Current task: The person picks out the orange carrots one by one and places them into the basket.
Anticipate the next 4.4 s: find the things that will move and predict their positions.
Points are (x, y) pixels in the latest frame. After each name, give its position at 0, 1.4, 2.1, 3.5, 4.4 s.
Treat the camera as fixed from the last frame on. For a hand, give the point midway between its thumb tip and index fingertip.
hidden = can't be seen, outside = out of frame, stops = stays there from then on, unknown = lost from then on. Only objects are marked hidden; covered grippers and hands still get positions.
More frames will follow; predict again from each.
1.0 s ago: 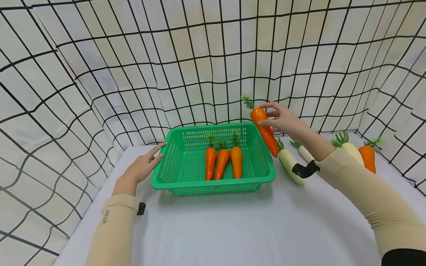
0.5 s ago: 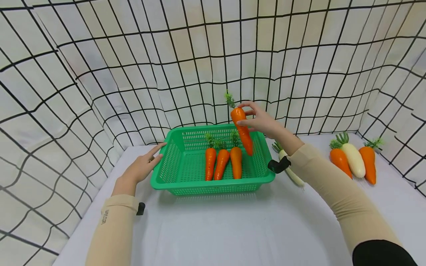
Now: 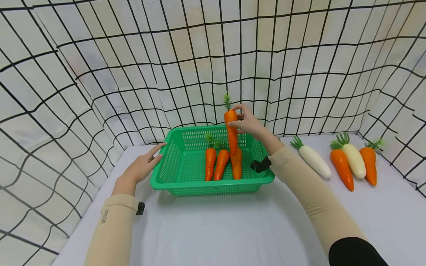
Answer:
orange carrot: (232, 130) (231, 151) (232, 159) (231, 163) (231, 163)
right hand: (222, 117) (219, 140) (220, 149) (233, 131) (304, 128)

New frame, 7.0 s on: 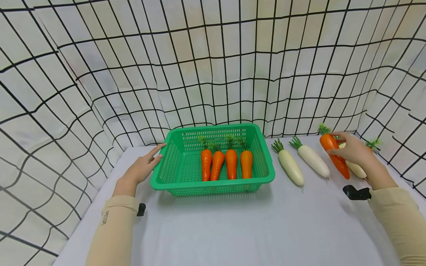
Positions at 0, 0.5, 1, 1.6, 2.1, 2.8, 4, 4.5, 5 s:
orange carrot: (334, 154) (311, 138) (276, 131) (247, 131) (230, 134) (226, 145) (223, 161) (222, 164) (221, 164)
right hand: (320, 143) (297, 126) (264, 119) (236, 119) (219, 120) (214, 134) (214, 151) (213, 154) (214, 146)

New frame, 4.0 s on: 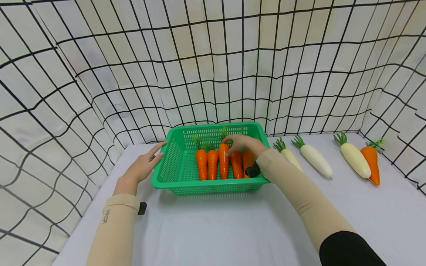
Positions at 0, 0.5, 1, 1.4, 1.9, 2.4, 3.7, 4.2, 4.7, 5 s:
orange carrot: (372, 163) (372, 163) (372, 163) (372, 163) (372, 163) (372, 163) hidden hidden hidden (369, 148)
right hand: (215, 149) (214, 153) (215, 144) (230, 134) (276, 129) (324, 132) unknown

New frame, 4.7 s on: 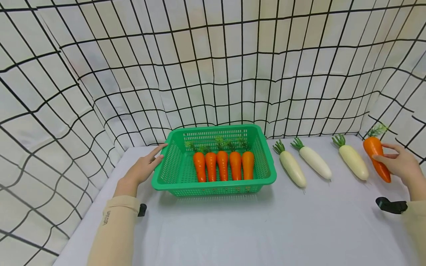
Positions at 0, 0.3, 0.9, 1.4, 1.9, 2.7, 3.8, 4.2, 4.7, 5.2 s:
orange carrot: hidden (365, 149) (331, 136) (303, 135) (274, 134) (240, 130) (228, 142) (228, 145) (227, 154) (226, 158)

